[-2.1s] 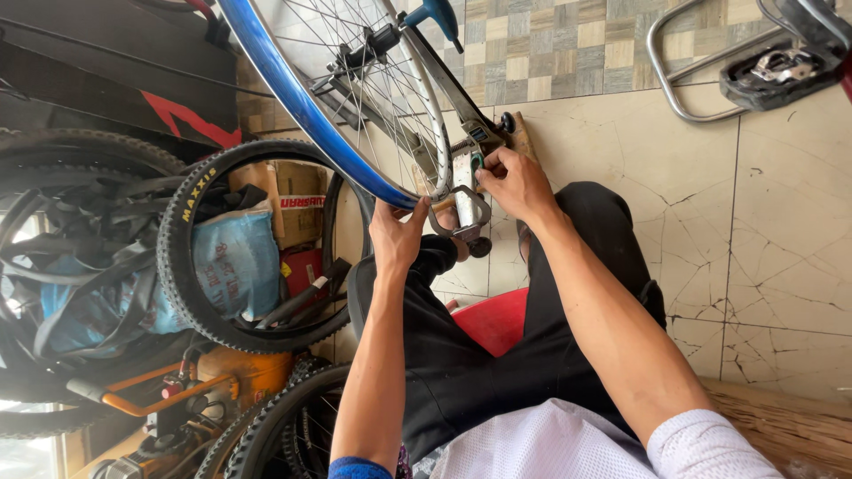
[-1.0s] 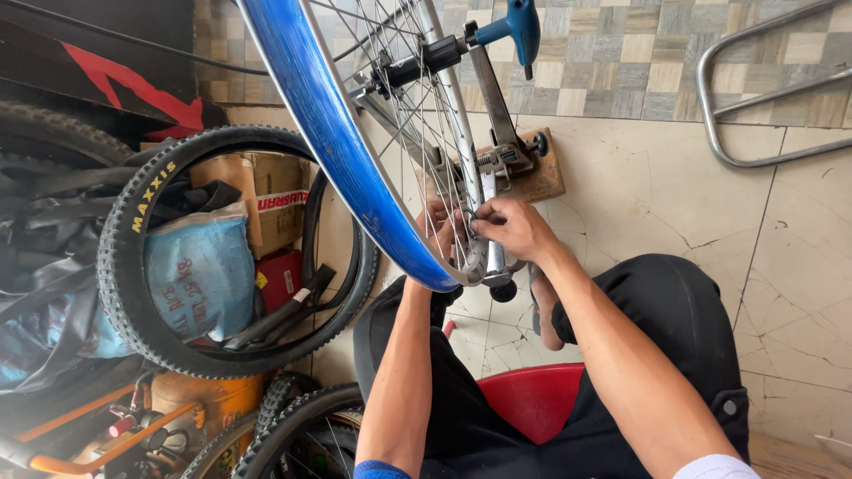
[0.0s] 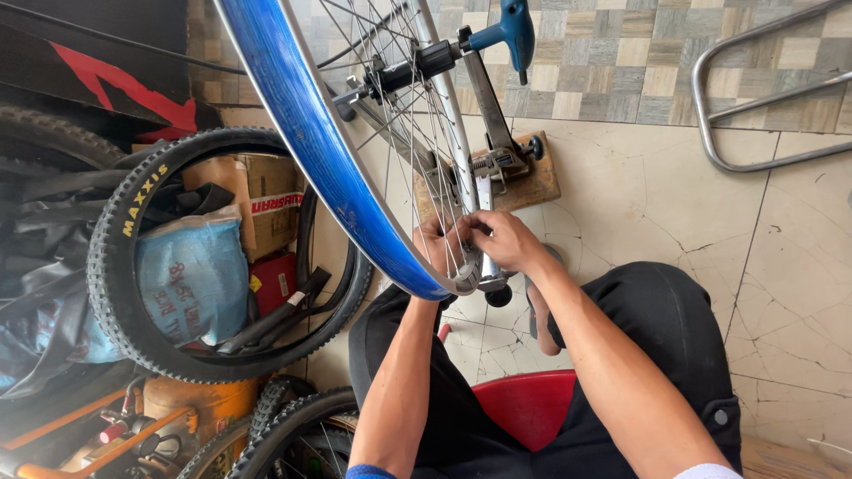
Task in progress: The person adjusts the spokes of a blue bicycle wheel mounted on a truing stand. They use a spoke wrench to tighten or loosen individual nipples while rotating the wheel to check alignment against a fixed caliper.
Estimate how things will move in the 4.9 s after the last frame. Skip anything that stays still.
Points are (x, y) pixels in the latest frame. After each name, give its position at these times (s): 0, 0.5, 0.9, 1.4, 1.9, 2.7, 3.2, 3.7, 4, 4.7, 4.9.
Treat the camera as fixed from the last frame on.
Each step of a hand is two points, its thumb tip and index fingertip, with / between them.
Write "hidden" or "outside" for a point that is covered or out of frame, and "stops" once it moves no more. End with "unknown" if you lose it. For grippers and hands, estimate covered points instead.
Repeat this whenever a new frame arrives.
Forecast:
small green spoke wrench: (470, 225) (481, 206) (475, 212) (475, 220) (477, 220) (487, 198) (481, 210) (470, 220) stops
left hand: (466, 214)/(467, 227) (460, 201)/(461, 197) (464, 203)/(461, 201) (470, 216)/(467, 219) (478, 210)/(462, 224) (473, 204)/(456, 193) (473, 207)/(461, 204) (445, 202)/(458, 213) (469, 217)/(458, 229) (460, 202)/(459, 200) (458, 206)/(457, 202)
right hand: (467, 233)/(462, 224) (479, 216)/(486, 213) (473, 225)/(480, 221) (470, 231)/(474, 222) (473, 227)/(474, 216) (486, 209)/(492, 205) (481, 220)/(487, 216) (471, 229)/(473, 220) stops

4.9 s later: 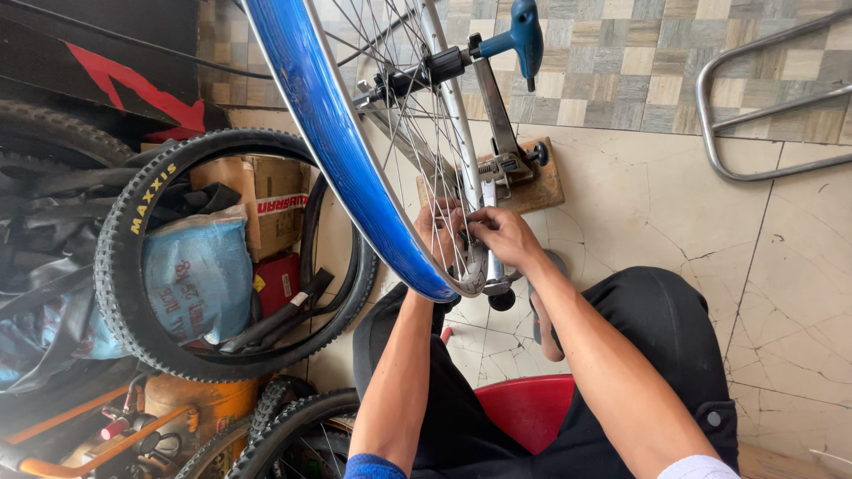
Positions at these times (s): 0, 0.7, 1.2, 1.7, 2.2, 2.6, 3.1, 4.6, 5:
small green spoke wrench: (469, 222) (470, 226) (473, 215) (485, 213) (474, 225) stops
left hand: (459, 209)/(458, 206) (460, 212)/(457, 209) (461, 211)/(458, 211) (458, 213)/(456, 211) (467, 219)/(462, 219) (472, 224)/(467, 223) (474, 224)/(464, 226) (470, 214)/(469, 212) (469, 216)/(465, 219)
right hand: (472, 226)/(469, 221) (468, 225)/(472, 228) (467, 215)/(474, 222) (483, 219)/(494, 217) (474, 235)/(479, 226) stops

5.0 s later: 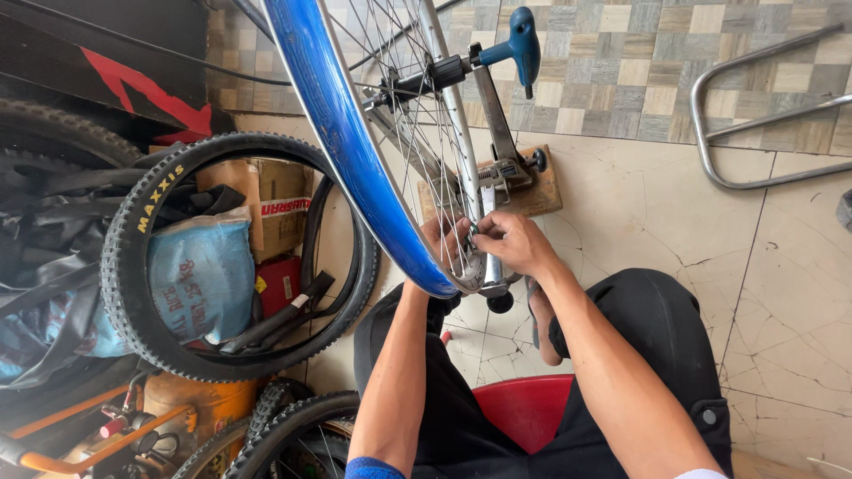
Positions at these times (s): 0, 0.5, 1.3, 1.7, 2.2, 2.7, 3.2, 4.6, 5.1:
blue-rimmed bicycle wheel: (379, 128) (379, 127) (377, 128) (380, 127) (380, 126) (378, 126) (375, 128) (374, 122) (385, 98)
small green spoke wrench: (474, 230) (477, 235) (478, 236) (472, 225) (475, 223) (474, 229) (476, 227) (497, 186) (518, 219)
left hand: (467, 219)/(463, 223) (477, 228)/(459, 235) (479, 226)/(468, 235) (445, 211)/(449, 219) (461, 220)/(458, 216) (467, 225)/(459, 230) (471, 220)/(456, 243) (469, 208)/(458, 200) (346, 155)/(361, 155)
right hand: (475, 240)/(479, 233) (477, 242)/(475, 235) (475, 243)/(471, 236) (474, 234)/(474, 231) (477, 231)/(482, 228) (472, 239)/(473, 229) (477, 234)/(471, 229) (499, 197)/(507, 193) (520, 230)/(527, 220)

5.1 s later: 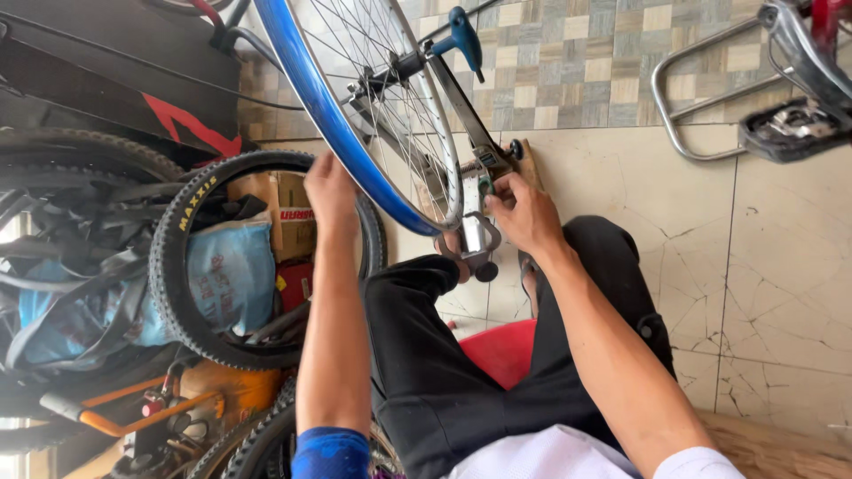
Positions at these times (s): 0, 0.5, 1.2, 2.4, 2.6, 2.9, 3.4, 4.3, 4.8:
left hand: (342, 146)/(355, 147) (344, 91)/(327, 110) (299, 31)/(265, 41) (375, 148)/(334, 149) (388, 165)/(349, 165) (400, 183)/(367, 185) (421, 203)/(386, 202) (406, 188)/(376, 191) (369, 149)/(331, 149)

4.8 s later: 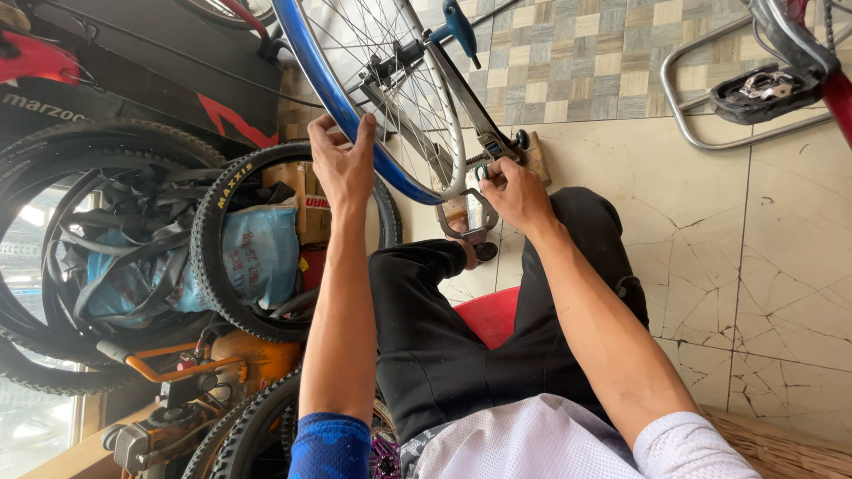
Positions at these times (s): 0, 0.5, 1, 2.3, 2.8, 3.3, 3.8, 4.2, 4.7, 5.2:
blue-rimmed bicycle wheel: (375, 88) (375, 90) (376, 89) (372, 92) (378, 104) (378, 121) stops
small green spoke wrench: (482, 173) (481, 173) (482, 175) (481, 172) (461, 175) (466, 176) (462, 186) (451, 189) (451, 191) (461, 192)
left hand: (371, 120)/(342, 123) (412, 174)/(391, 176) (418, 181)/(403, 183) (367, 118)/(351, 134) (413, 181)/(417, 191) (451, 190)/(447, 196) (456, 186)/(456, 191) (449, 178)/(453, 179) (453, 195)/(461, 198) (458, 180)/(451, 197)
right hand: (483, 183)/(490, 177) (482, 184)/(489, 178) (483, 185)/(492, 179) (482, 185)/(490, 181) (461, 182)/(470, 181) (466, 182)/(474, 181) (460, 192)/(469, 191) (446, 196)/(457, 193) (447, 199)/(455, 191) (456, 197)/(457, 190)

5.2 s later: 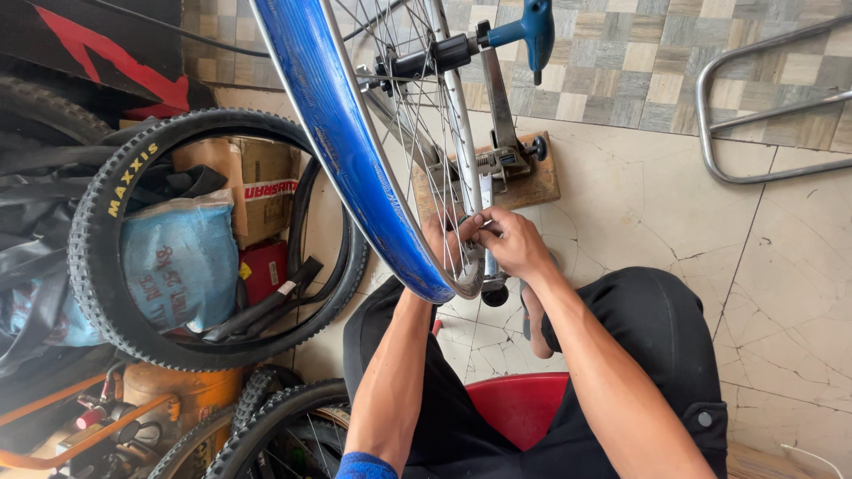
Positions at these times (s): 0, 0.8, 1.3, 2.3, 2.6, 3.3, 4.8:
small green spoke wrench: (479, 225) (477, 218) (469, 231) (474, 223) (469, 216) (488, 202) (476, 221)
left hand: (481, 215)/(465, 231) (460, 212)/(457, 211) (459, 214)/(458, 219) (469, 215)/(457, 231) (453, 199)/(453, 208) (468, 211)/(458, 209) (473, 218)/(465, 223)
right hand: (473, 232)/(472, 220) (475, 228)/(481, 225) (469, 239)/(475, 237) (470, 231)/(470, 221) (470, 222)/(468, 218) (488, 211)/(493, 209) (472, 230)/(475, 225)

